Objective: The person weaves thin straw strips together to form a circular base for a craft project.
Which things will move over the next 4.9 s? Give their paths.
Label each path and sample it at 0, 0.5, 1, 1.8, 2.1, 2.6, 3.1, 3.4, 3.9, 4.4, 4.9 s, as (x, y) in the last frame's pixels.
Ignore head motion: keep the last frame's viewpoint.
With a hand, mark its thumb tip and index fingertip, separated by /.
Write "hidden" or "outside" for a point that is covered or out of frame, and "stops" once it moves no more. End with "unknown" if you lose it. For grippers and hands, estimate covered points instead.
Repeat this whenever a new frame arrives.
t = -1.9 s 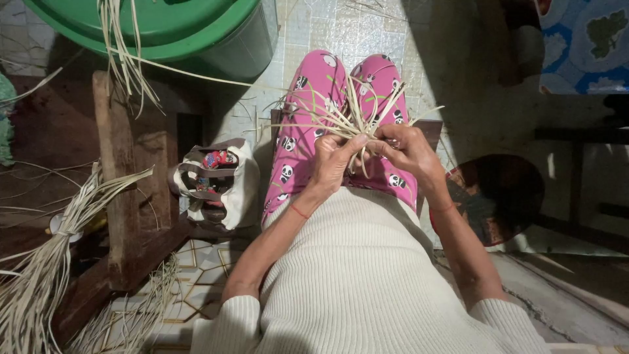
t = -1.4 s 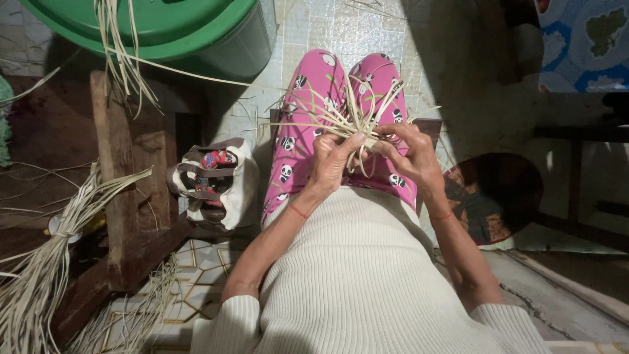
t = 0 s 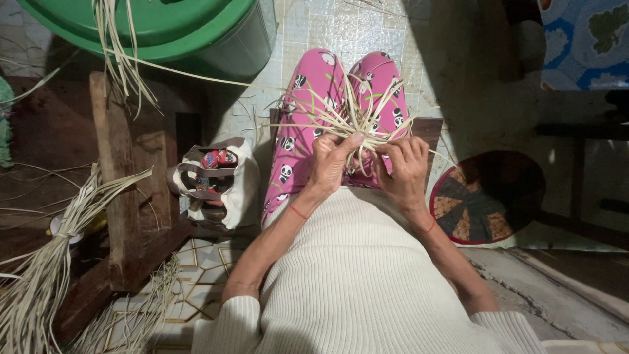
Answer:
right hand: (374, 150)/(378, 149) (369, 164)/(371, 162) (380, 153)/(380, 144) (376, 155)/(380, 150) (376, 153)/(378, 148) (375, 153)/(380, 153) (391, 164)/(403, 165) (422, 177)/(431, 176) (542, 209)/(545, 202) (612, 218)/(621, 219) (427, 124)/(427, 115)

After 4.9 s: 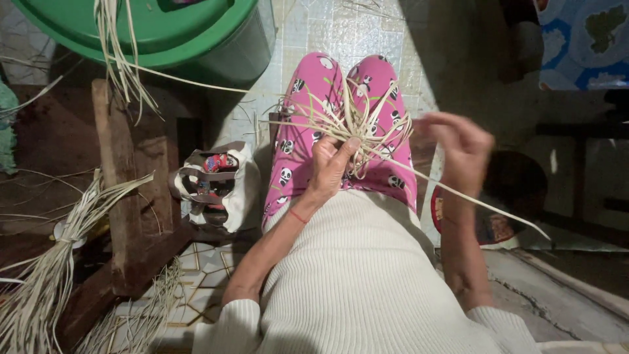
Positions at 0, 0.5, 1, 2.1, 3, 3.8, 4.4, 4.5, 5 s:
right hand: (426, 125)/(426, 115) (382, 145)/(377, 142) (374, 150)/(374, 146) (371, 146)/(374, 146) stops

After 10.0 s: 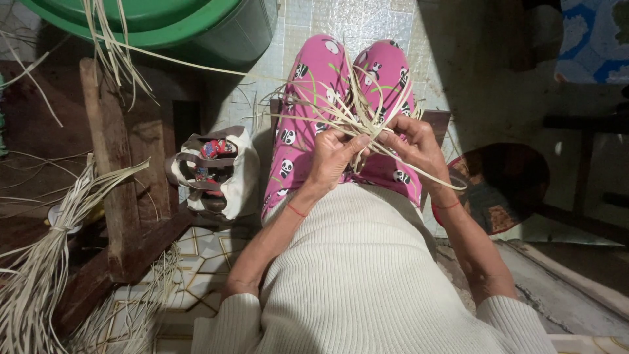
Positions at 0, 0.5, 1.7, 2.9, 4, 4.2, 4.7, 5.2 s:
right hand: (377, 137)/(381, 138) (379, 137)/(383, 141) (378, 141)/(382, 142) (377, 139)/(379, 143) (374, 151)/(380, 154) (376, 151)/(385, 158) (377, 148)/(382, 155) (382, 142)/(383, 141)

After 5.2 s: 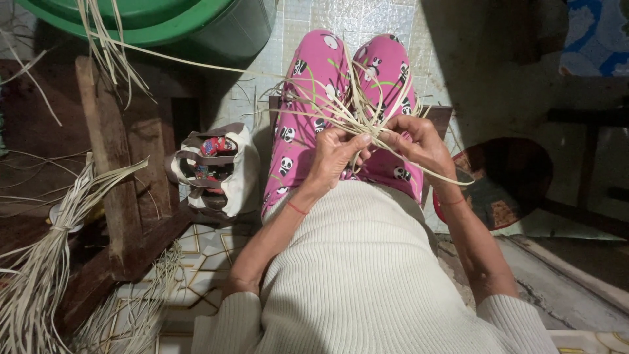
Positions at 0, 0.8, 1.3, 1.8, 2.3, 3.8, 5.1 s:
right hand: (382, 139)/(383, 138) (397, 148)/(401, 142) (385, 148)/(392, 147) (383, 147)/(388, 146) (378, 153)/(380, 153) (388, 150)/(385, 145) (378, 144)/(378, 145)

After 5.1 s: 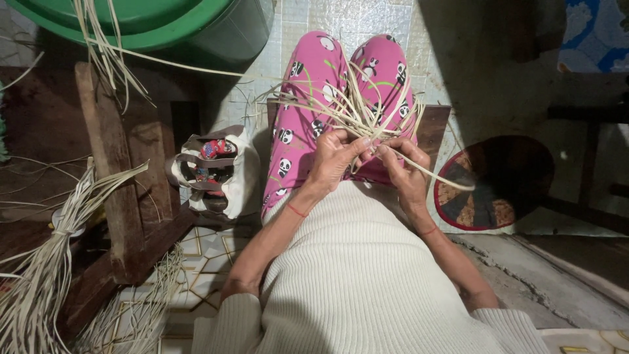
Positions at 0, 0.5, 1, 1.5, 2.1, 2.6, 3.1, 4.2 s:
right hand: (376, 146)/(377, 147) (376, 160)/(379, 145) (398, 188)/(407, 162) (407, 145)/(408, 134) (393, 141)/(394, 135) (387, 143)/(387, 137) (383, 143)/(384, 132) (382, 140)/(384, 131)

